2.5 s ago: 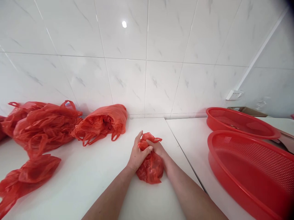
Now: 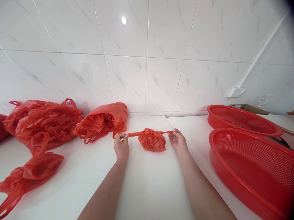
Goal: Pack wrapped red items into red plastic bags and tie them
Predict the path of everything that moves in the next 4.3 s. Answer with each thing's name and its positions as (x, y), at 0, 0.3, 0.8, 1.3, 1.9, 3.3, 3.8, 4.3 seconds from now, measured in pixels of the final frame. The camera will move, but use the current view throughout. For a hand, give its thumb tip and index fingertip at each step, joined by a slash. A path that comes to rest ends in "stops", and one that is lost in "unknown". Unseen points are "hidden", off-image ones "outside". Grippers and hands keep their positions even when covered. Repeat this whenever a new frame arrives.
small filled red plastic bag: (152, 140) (153, 140) (152, 141) (149, 145) (147, 145) (150, 142) (149, 142) (151, 148)
left hand: (127, 135)/(126, 137) (128, 134)/(126, 137) (140, 139)/(135, 132) (134, 136)/(138, 131) (131, 135)/(133, 130) unknown
right hand: (173, 132)/(175, 130) (173, 132)/(176, 129) (165, 132)/(164, 131) (161, 134)/(159, 134) (161, 133)/(161, 134) (157, 132)/(154, 132) (156, 128)/(154, 131) (152, 137)/(149, 136)

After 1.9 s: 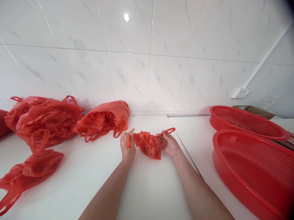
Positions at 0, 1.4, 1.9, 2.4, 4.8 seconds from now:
right hand: (163, 133)/(163, 134) (159, 132)/(155, 132) (158, 128)/(156, 130) (154, 137)/(150, 136) (149, 140)/(147, 138)

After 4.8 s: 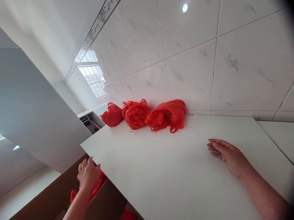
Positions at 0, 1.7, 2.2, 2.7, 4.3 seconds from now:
red bag stuffed with spare bags: (167, 115) (182, 130) (174, 120) (163, 119) (163, 119)
thin red plastic bag: hidden (193, 157) hidden hidden (218, 147)
left hand: (102, 161)/(96, 156) (177, 148)/(180, 125) (168, 131)/(168, 126) (184, 139)/(186, 126) (199, 146)/(196, 138)
right hand: (212, 143)/(209, 141) (184, 144)/(181, 137) unknown

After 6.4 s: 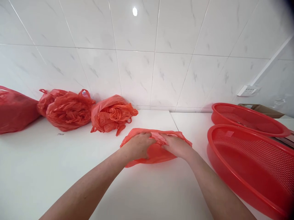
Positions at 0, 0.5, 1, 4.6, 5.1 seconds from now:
thin red plastic bag: (155, 147) (158, 146) (158, 145) (153, 152) (156, 154)
left hand: (147, 157)/(155, 145) (148, 150)/(149, 137) (148, 148)/(150, 135) (137, 135)/(137, 134) (138, 132)/(138, 132)
right hand: (164, 145)/(162, 142) (170, 145)/(164, 140) (163, 154)/(158, 138) unknown

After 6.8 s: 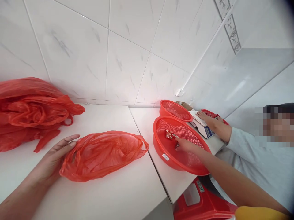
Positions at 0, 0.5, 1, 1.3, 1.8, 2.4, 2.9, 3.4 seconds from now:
thin red plastic bag: (104, 155) (102, 156) (108, 154) (105, 155) (108, 151) (107, 152) (109, 150) (109, 149)
handful of red wrapped candies: hidden hidden (168, 128) (120, 142) (102, 152) stops
single red-orange wrapped candy: (147, 117) (147, 117) (147, 117) (156, 127) (174, 148) (177, 127) (118, 146) (118, 146)
left hand: (79, 144)/(79, 136) (80, 144)/(79, 136) (78, 144)/(78, 138) (77, 144)/(77, 140) (77, 145)/(77, 138) (75, 147)/(75, 140) (73, 147)/(73, 140) (59, 151)/(65, 146)

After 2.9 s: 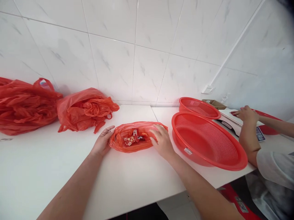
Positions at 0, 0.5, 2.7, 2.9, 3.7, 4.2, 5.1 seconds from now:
thin red plastic bag: (136, 137) (137, 136) (137, 129) (137, 128) (136, 132) (140, 133) (141, 135)
left hand: (115, 131)/(114, 127) (108, 131)/(110, 130) (126, 121)/(124, 118) (130, 121)/(127, 115) (129, 119)/(130, 122) (137, 123)/(131, 114) (134, 124)/(134, 126)
right hand: (154, 136)/(149, 131) (171, 139)/(174, 129) (150, 118)/(152, 121) (150, 115)/(149, 119) (136, 124)/(136, 116) (140, 122)/(138, 121) (142, 127)/(141, 119)

